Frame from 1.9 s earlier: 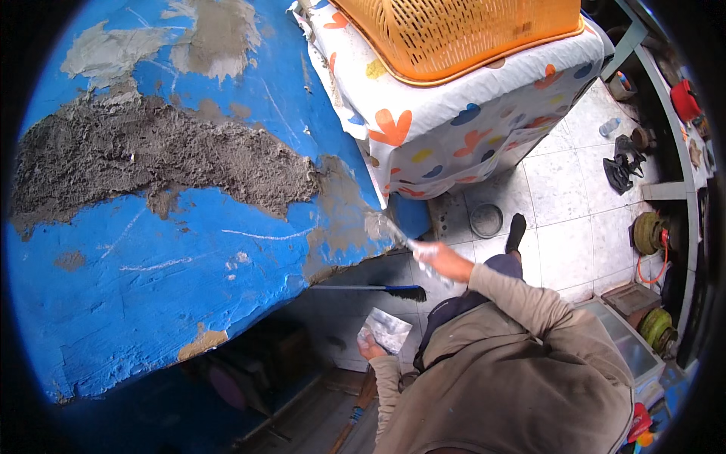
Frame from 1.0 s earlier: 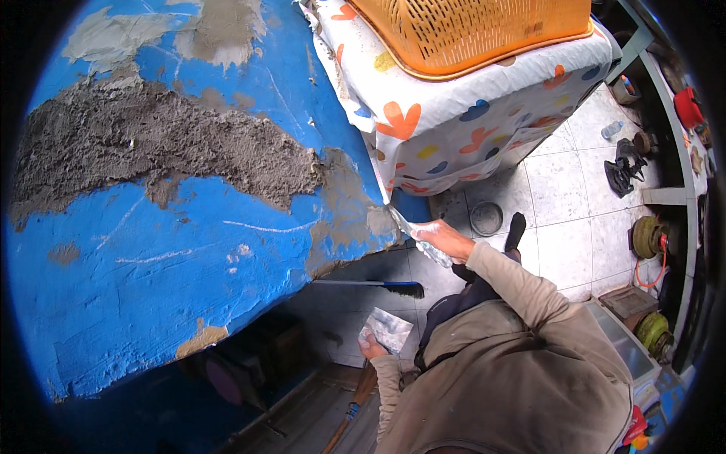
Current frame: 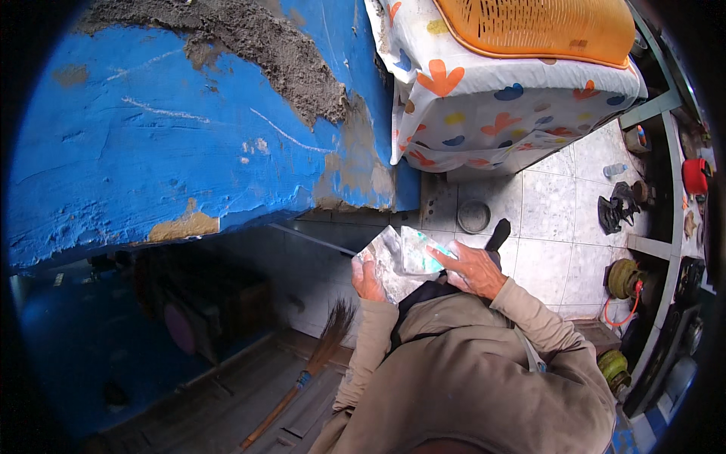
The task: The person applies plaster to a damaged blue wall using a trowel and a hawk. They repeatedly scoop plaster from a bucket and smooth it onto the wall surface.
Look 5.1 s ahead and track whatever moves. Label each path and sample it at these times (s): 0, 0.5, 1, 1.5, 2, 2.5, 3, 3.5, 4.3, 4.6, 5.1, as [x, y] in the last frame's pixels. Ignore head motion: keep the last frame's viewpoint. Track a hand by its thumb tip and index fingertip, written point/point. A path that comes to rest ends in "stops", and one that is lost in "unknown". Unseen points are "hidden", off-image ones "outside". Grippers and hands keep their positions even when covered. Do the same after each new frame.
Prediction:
plaster-covered putty knife with teal marks: [433, 257] [465, 268] [444, 245] [400, 192] [381, 245] [389, 217] [371, 219] [394, 195] [372, 241] [382, 188] [394, 197]
flat square metal scraper plate: [386, 261] [387, 253] [373, 275] [367, 286] [371, 285] [374, 288] [371, 291] [368, 288] [370, 295] [369, 289] [366, 286]
left hand: [367, 256]/[372, 246] [367, 263]/[363, 256] [364, 286]/[367, 275] [358, 291]/[357, 287] [364, 283]/[363, 278] [364, 288]/[362, 287] [361, 288]/[359, 285] [358, 289]/[357, 286] [361, 288]/[360, 283] [358, 289]/[356, 286] [357, 285]/[354, 280]
right hand: [451, 276]/[429, 248] [481, 271]/[468, 277] [463, 249]/[446, 255] [404, 211]/[399, 180] [385, 260]/[382, 222] [395, 238]/[384, 206] [368, 243]/[373, 205] [397, 210]/[392, 185] [375, 265]/[371, 222] [389, 205]/[381, 174] [398, 214]/[394, 188]

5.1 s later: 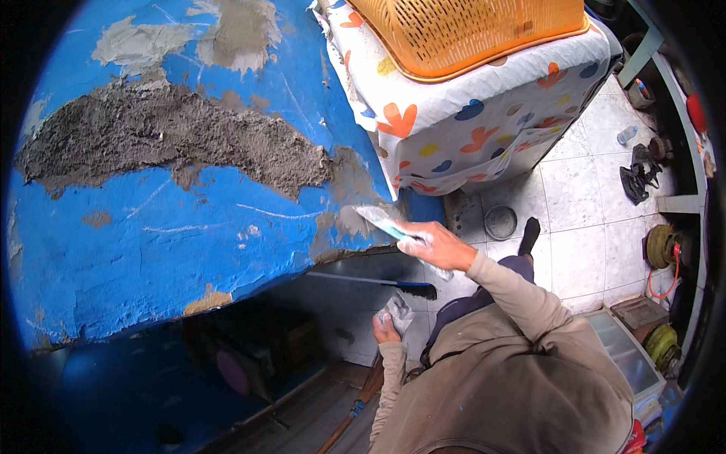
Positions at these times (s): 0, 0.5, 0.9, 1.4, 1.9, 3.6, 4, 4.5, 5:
plaster-covered putty knife with teal marks: [397, 232] [406, 233] [384, 245] [397, 217] [376, 220] [431, 284] [454, 278] [382, 206] [410, 207]
left hand: [388, 314]/[386, 310] [389, 318]/[389, 316] [391, 324]/[391, 322] [389, 324]/[387, 321] [389, 322]/[387, 321] [383, 310]/[382, 302] [368, 311]/[371, 299] [370, 323]/[371, 311] [374, 323]/[377, 313]
right hand: [402, 248]/[396, 223] [409, 248]/[401, 225] [385, 268]/[382, 235] [402, 231]/[397, 216] [379, 237]/[375, 203] [444, 294]/[420, 272] [472, 289]/[444, 273] [407, 215]/[372, 202] [430, 214]/[403, 204]

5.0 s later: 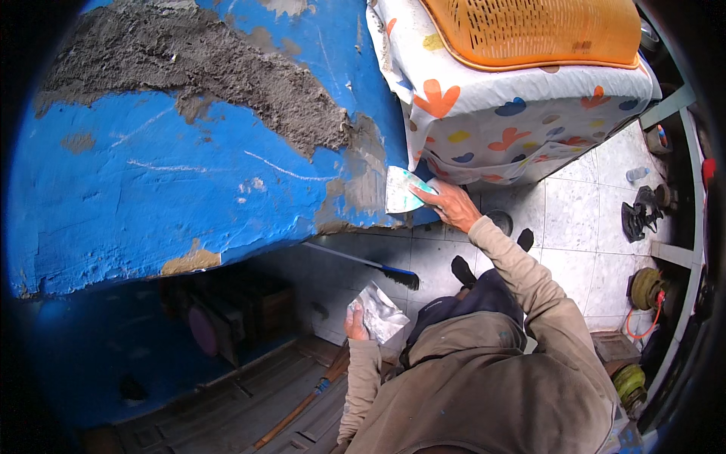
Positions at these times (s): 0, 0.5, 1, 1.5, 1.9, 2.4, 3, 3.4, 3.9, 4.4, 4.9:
plaster-covered putty knife with teal marks: [417, 192] [412, 204] [411, 187] [408, 180] [417, 189] [404, 210] [406, 202] [420, 205] [405, 223] [423, 209] [414, 251]
right hand: [436, 203]/[411, 187] [430, 221]/[411, 196] [432, 201]/[406, 181] [426, 198]/[404, 172] [425, 201]/[416, 179] [404, 230]/[405, 201] [407, 214]/[405, 192] [419, 219]/[419, 199] [404, 239]/[407, 213] [424, 219]/[424, 207] [413, 264]/[413, 241]

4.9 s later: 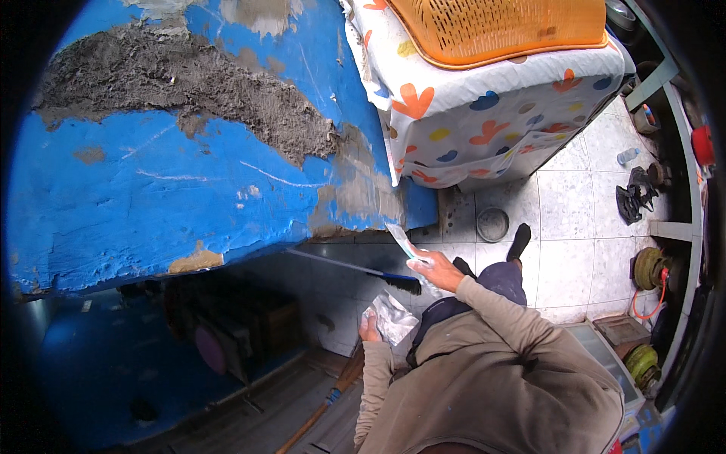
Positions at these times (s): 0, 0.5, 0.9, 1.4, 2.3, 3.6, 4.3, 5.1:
plaster-covered putty knife with teal marks: [411, 252] [404, 233] [416, 220] [425, 260] [464, 270] [408, 228] [427, 235] [458, 226]
flat square metal scraper plate: [391, 318] [393, 321] [392, 317] [397, 310] [393, 275] [393, 300] [399, 300] [398, 259]
left hand: [371, 312]/[373, 305] [373, 314]/[374, 306] [371, 311]/[372, 303] [375, 306]/[375, 297] [371, 283]/[372, 274] [378, 305]/[378, 301] [385, 303]/[384, 299] [388, 272]/[386, 265]
right hand: [410, 264]/[409, 243] [404, 244]/[403, 224] [417, 230]/[414, 216] [428, 270]/[424, 256] [477, 273]/[467, 276] [426, 244]/[406, 244] [444, 241]/[430, 256] [467, 239]/[457, 238]

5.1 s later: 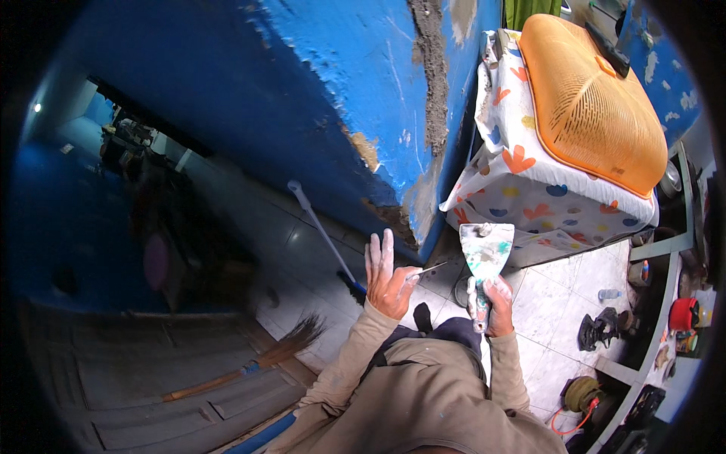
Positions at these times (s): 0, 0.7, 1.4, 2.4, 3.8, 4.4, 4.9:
plaster-covered putty knife with teal marks: [484, 268] [492, 272] [485, 271] [471, 235] [464, 215] [449, 195] [445, 181]
flat square metal scraper plate: [428, 269] [436, 251] [435, 249] [391, 291] [388, 288] [386, 290] [382, 292]
left hand: [414, 275]/[414, 269] [423, 260]/[425, 252] [420, 257]/[422, 248] [383, 297]/[384, 289] [378, 293]/[379, 282] [377, 296]/[379, 286] [372, 299]/[374, 290]
right hand: [488, 280]/[477, 277] [493, 286]/[484, 285] [486, 285]/[476, 283] [478, 244]/[483, 223] [474, 220]/[472, 210] [464, 194]/[459, 189] [457, 180]/[458, 175]

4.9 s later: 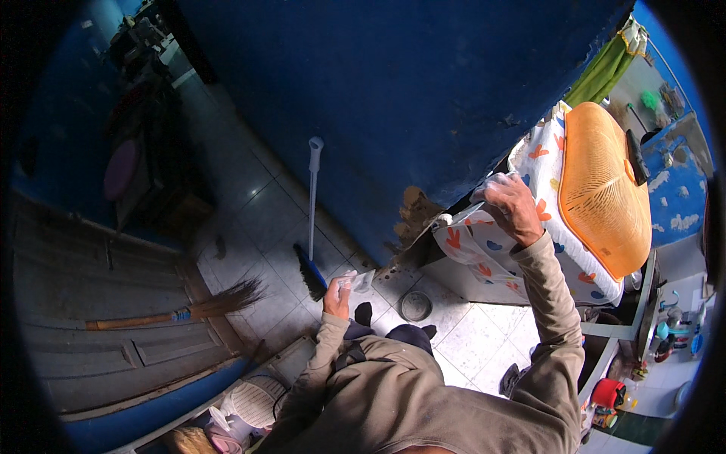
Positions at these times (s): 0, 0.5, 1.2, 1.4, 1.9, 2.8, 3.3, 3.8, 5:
plaster-covered putty knife with teal marks: [474, 202] [477, 198] [478, 195] [503, 186] [455, 279] [502, 236] [485, 242] [516, 229] [498, 203]
right hand: [484, 205]/[488, 202] [484, 196]/[487, 192] [483, 195]/[485, 190] [512, 187]/[513, 181] [457, 290]/[463, 289] [501, 248]/[503, 234] [493, 259]/[495, 246] [508, 247]/[514, 234] [508, 210]/[509, 201]

